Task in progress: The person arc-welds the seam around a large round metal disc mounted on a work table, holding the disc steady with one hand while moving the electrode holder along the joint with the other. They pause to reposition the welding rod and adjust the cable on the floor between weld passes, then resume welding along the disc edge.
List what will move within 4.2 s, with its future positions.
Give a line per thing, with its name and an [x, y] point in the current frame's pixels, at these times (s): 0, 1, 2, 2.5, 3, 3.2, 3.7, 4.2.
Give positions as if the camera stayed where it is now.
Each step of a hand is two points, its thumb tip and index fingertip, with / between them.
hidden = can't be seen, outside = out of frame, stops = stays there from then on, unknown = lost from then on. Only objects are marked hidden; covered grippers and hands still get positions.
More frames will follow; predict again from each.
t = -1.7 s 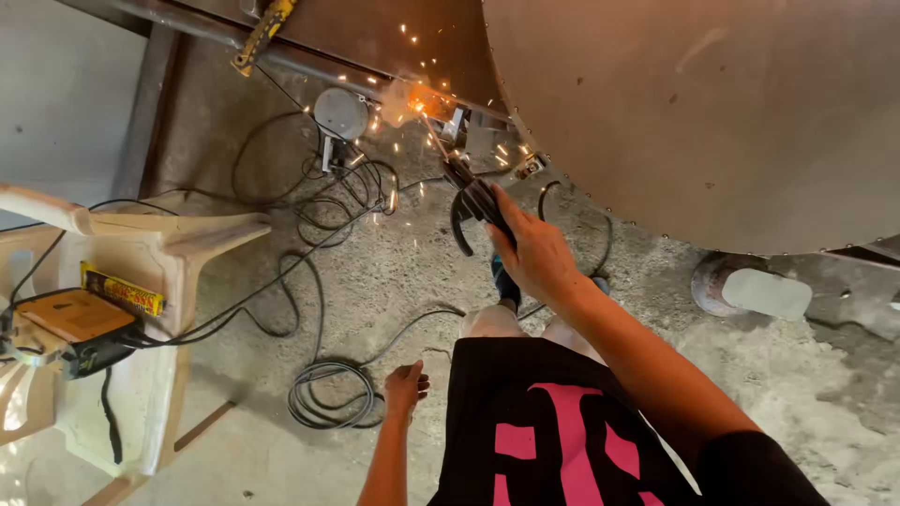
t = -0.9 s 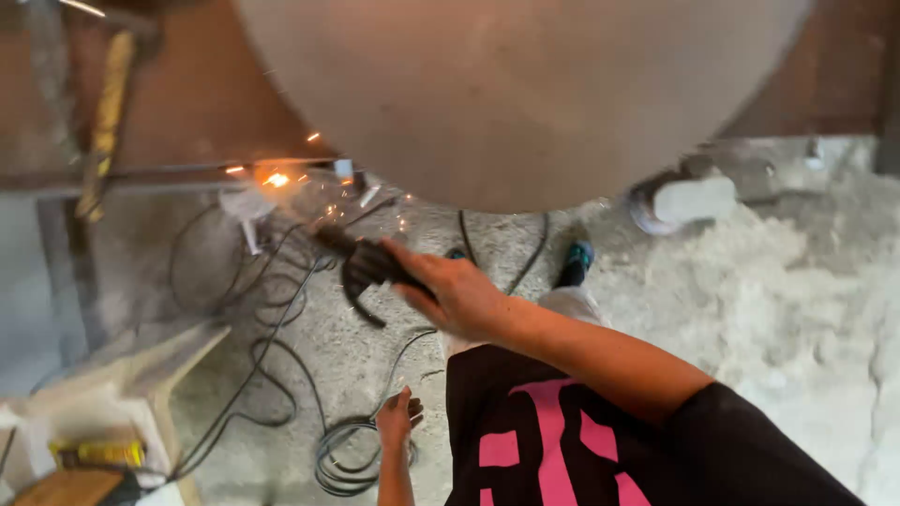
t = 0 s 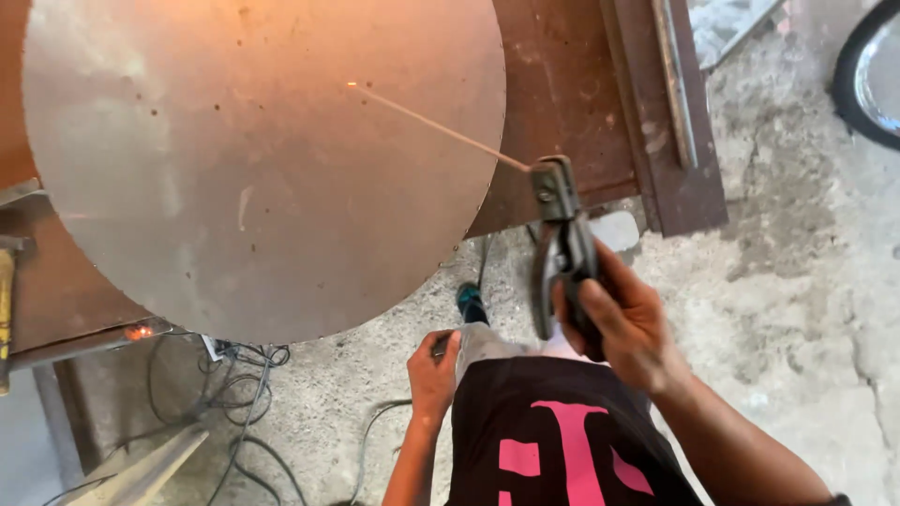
black electrode holder with welding rod: [565, 253] outside outside outside outside outside outside outside
left hand: [455, 335]/[453, 334] [520, 213]/[514, 217] outside outside outside outside outside outside
right hand: [586, 287]/[573, 229] outside outside outside outside outside outside outside

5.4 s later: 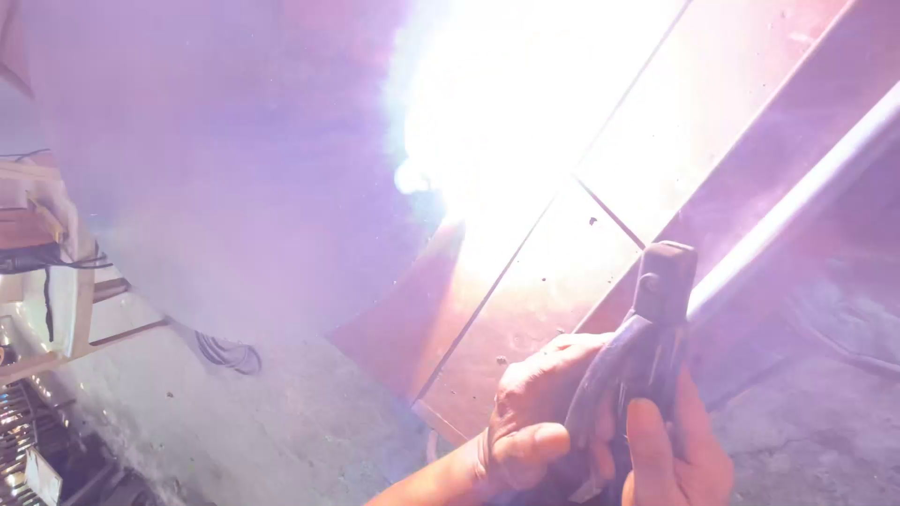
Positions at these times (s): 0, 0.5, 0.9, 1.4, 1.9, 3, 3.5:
black electrode holder with welding rod: [643, 363] [643, 390] [640, 381] [633, 376] [641, 408] [632, 403] [626, 397]
left hand: [550, 433]/[617, 347] [550, 457]/[607, 364] [551, 460]/[610, 358] [538, 450]/[625, 360] [552, 459]/[609, 369] [547, 476]/[601, 374] [533, 475]/[607, 372]
right hand: [645, 414]/[654, 343] [641, 431]/[657, 371] [638, 421]/[639, 365] [636, 428]/[652, 366] [646, 441]/[669, 386] [635, 438]/[648, 390] [635, 439]/[636, 374]

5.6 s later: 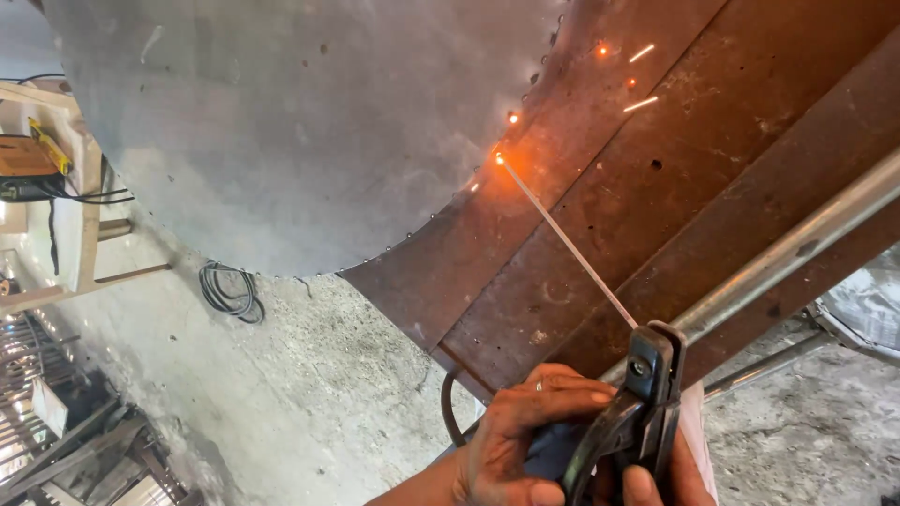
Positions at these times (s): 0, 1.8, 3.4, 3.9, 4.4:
black electrode holder with welding rod: [636, 429] [630, 402] hidden [659, 504] [610, 477]
left hand: [548, 495]/[598, 400] [541, 461]/[586, 374] [435, 122]/[415, 69] [446, 100]/[425, 46] [430, 69]/[408, 11]
right hand: [639, 465]/[655, 408] [637, 444]/[641, 383] unknown

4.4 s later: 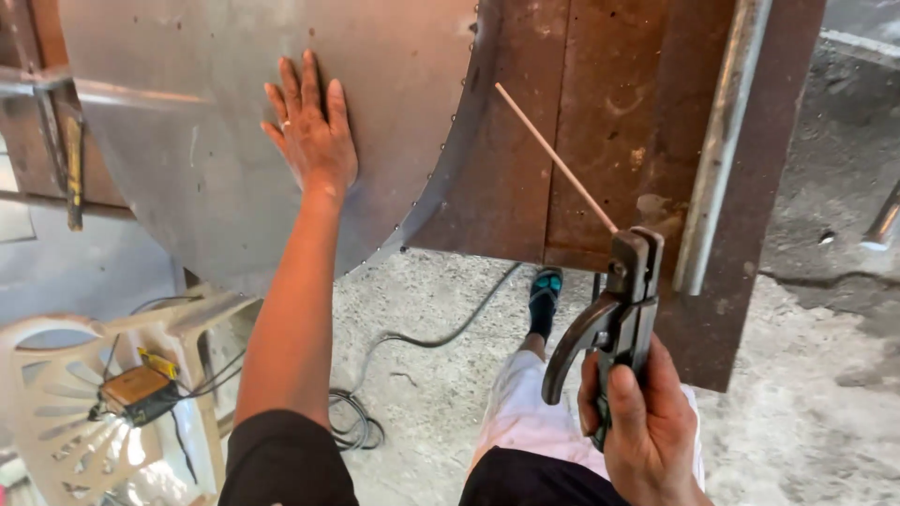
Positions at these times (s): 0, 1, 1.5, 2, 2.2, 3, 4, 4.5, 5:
black electrode holder with welding rod: [622, 332] [623, 311] [617, 312] [619, 313] [618, 313] [612, 345] [609, 345] [600, 364] [592, 365]
left hand: [338, 80]/[306, 49] [333, 73]/[299, 41] [329, 73]/[294, 38] [328, 70]/[294, 35] [332, 71]/[294, 32] [309, 55]/[286, 16] [321, 54]/[292, 15] [308, 48]/[288, 6] [309, 47]/[288, 7]
right hand: [625, 368]/[612, 319] [622, 343]/[615, 310] [614, 344]/[607, 312] [616, 345]/[607, 314] [619, 346]/[607, 313] [611, 376]/[613, 336] [605, 379]/[604, 332] [604, 390]/[604, 358] [592, 395]/[590, 355]

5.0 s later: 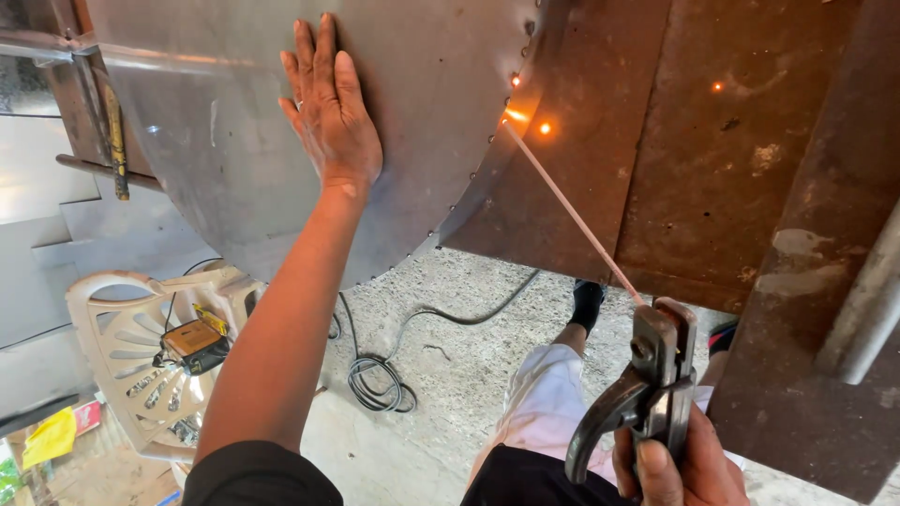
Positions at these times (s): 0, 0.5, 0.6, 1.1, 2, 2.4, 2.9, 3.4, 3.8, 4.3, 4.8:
black electrode holder with welding rod: [654, 402] [651, 405] [655, 406] [670, 409] [648, 349] [641, 331] [641, 336] [629, 343] [641, 353] [629, 376] [616, 372]
left hand: [344, 56]/[325, 17] [352, 50]/[331, 9] [353, 49]/[331, 6] [362, 58]/[337, 26] [339, 51]/[308, 12] [340, 50]/[308, 11] [342, 44]/[310, 4] [340, 39]/outside [345, 28]/outside [344, 27]/outside [339, 28]/outside
right hand: [655, 439]/[650, 388] [647, 446]/[644, 389] [652, 449]/[649, 395] [662, 443]/[659, 395] [637, 390]/[615, 373] [635, 376]/[607, 361] [631, 379]/[606, 365] [618, 387]/[593, 369] [629, 387]/[602, 368] [617, 415]/[602, 376] [606, 411]/[591, 379]

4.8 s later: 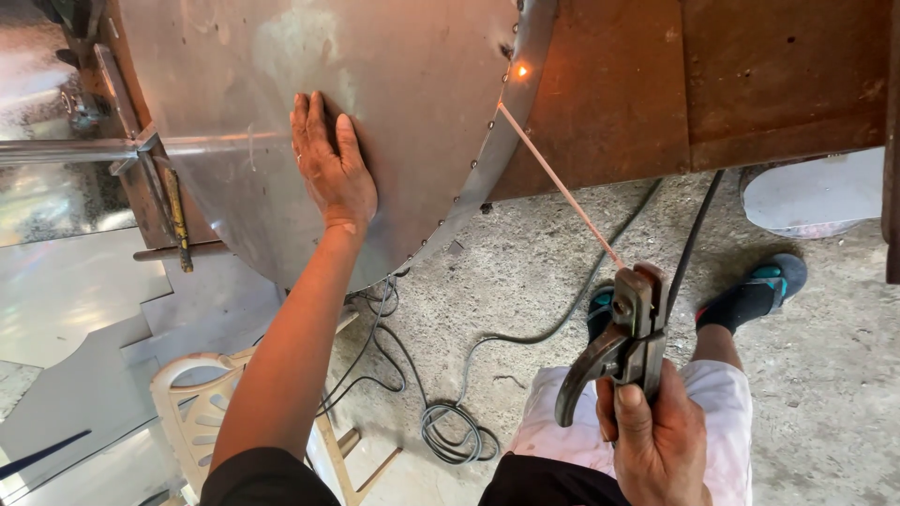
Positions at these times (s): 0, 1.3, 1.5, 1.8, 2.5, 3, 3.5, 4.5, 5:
black electrode holder with welding rod: [631, 351] [628, 371] [628, 371] [624, 369] [632, 385] [681, 365] [608, 350] [611, 340] [617, 357]
left hand: [342, 118]/[312, 93] [340, 105]/[310, 79] [342, 104]/[312, 78] [343, 102]/[313, 76] [347, 89]/[318, 56] [368, 86]/[346, 46] [360, 73]/[327, 34] [354, 72]/[323, 29] [351, 69]/[320, 28]
right hand: [629, 386]/[612, 366] [630, 406]/[615, 385] [627, 405]/[615, 391] [622, 404]/[610, 389] [631, 410]/[615, 392] [660, 403]/[639, 384] [592, 390]/[582, 383] [596, 383]/[582, 377] [607, 389]/[595, 369]

